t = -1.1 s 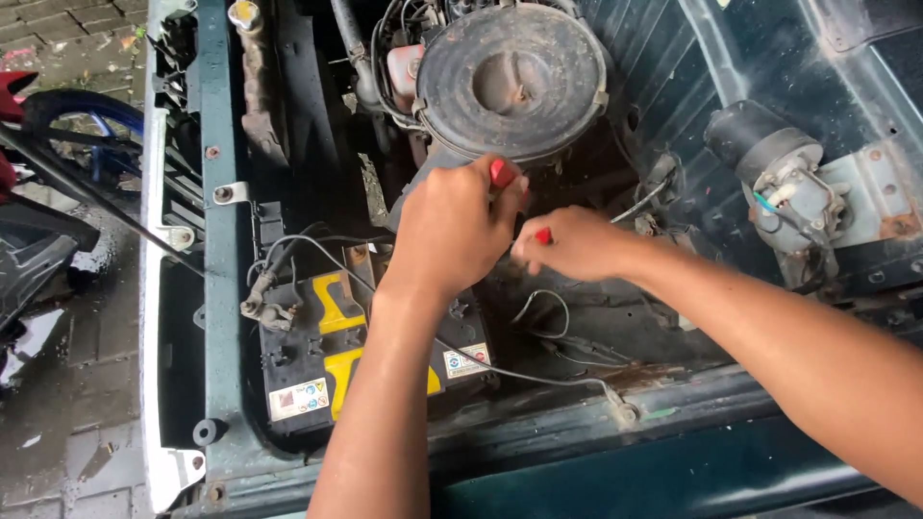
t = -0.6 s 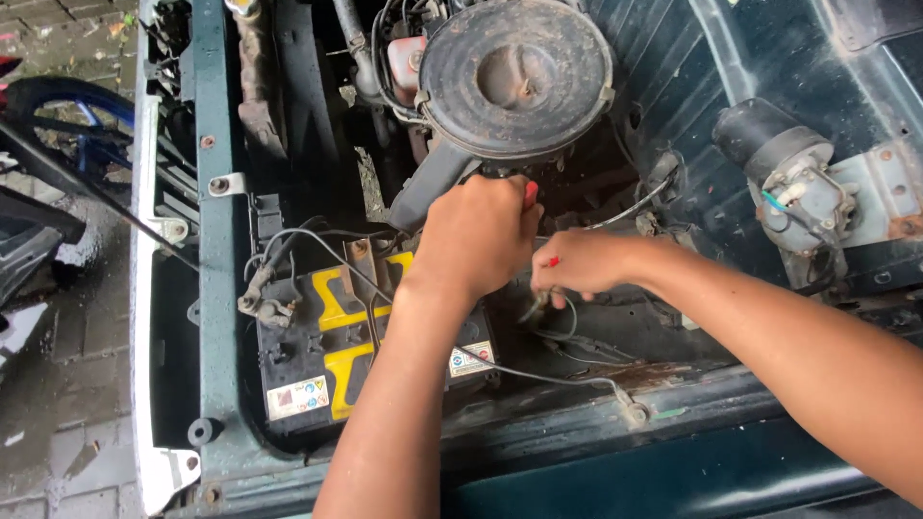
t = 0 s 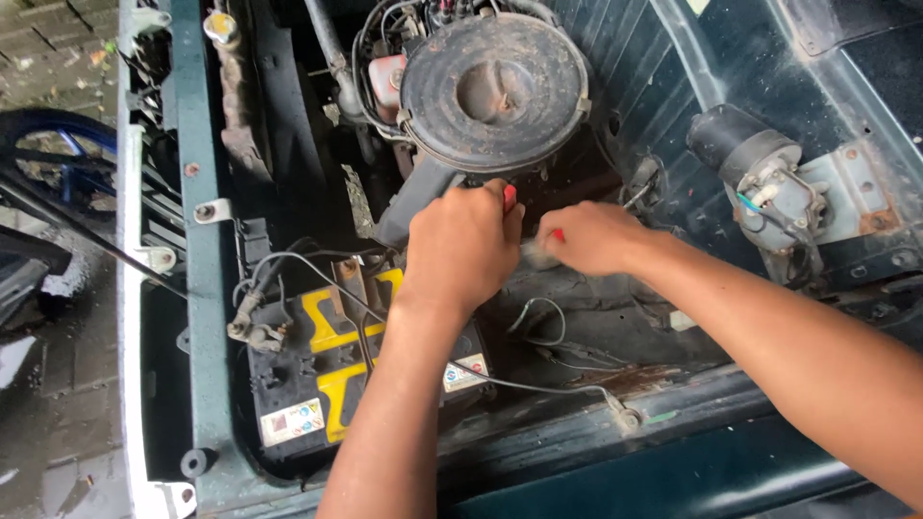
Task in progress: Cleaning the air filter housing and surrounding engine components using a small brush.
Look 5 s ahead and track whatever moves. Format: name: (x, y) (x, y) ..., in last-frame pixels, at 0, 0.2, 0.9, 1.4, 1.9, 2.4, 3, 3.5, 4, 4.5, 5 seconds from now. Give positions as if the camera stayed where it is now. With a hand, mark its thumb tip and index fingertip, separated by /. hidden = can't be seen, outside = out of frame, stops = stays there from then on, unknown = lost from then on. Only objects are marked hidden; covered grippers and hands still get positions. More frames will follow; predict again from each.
small red-handled cleaning brush: (548, 244) (524, 280) hidden hidden hidden hidden (564, 182) (571, 223) (564, 217) (560, 221) (559, 237)
hand tool with thick red handle: (509, 196) (490, 185) (491, 170) (495, 174) (493, 172) (489, 174) (501, 193) hidden hidden hidden hidden
left hand: (511, 212)/(496, 197) (501, 204)/(480, 203) (502, 183)/(483, 199) (503, 188)/(486, 198) (500, 190)/(483, 192) (496, 193)/(479, 195) (501, 209)/(489, 207) (513, 270)/(510, 270) (514, 248)/(506, 257) (514, 267)/(511, 276) (511, 262)/(505, 269)
right hand: (553, 236)/(540, 245) (511, 291)/(500, 287) (472, 262)/(480, 268) (474, 259)/(474, 256) (477, 276)/(480, 276) (487, 272)/(496, 277) (573, 183)/(576, 197) (589, 216)/(577, 234) (580, 206)/(575, 222) (580, 208)/(561, 212) (577, 222)/(558, 220)

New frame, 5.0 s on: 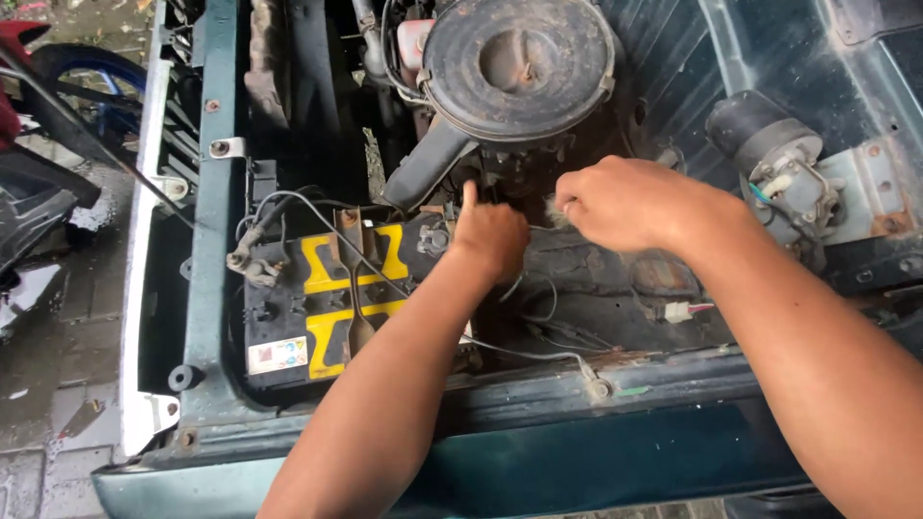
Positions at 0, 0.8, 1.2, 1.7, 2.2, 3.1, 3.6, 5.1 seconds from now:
small red-handled cleaning brush: (558, 211) (559, 209) (569, 205) (582, 228) (597, 226) (544, 259) (592, 269) (596, 259)
hand tool with thick red handle: hidden hidden (544, 213) (550, 217) (546, 212) (522, 160) (507, 150) (370, 83)
left hand: (512, 237)/(506, 245) (524, 239)/(517, 243) (539, 225)/(523, 234) (542, 235)/(529, 244) (536, 224)/(523, 238) (524, 176)/(507, 187) (503, 164)/(491, 173) (386, 89)/(380, 109)
right hand: (577, 196)/(561, 195) (577, 203)/(562, 193) (586, 190)/(581, 201) (588, 205)/(619, 237) (602, 203)/(633, 234) (534, 258)/(550, 277) (585, 263)/(602, 275) (590, 252)/(598, 269)

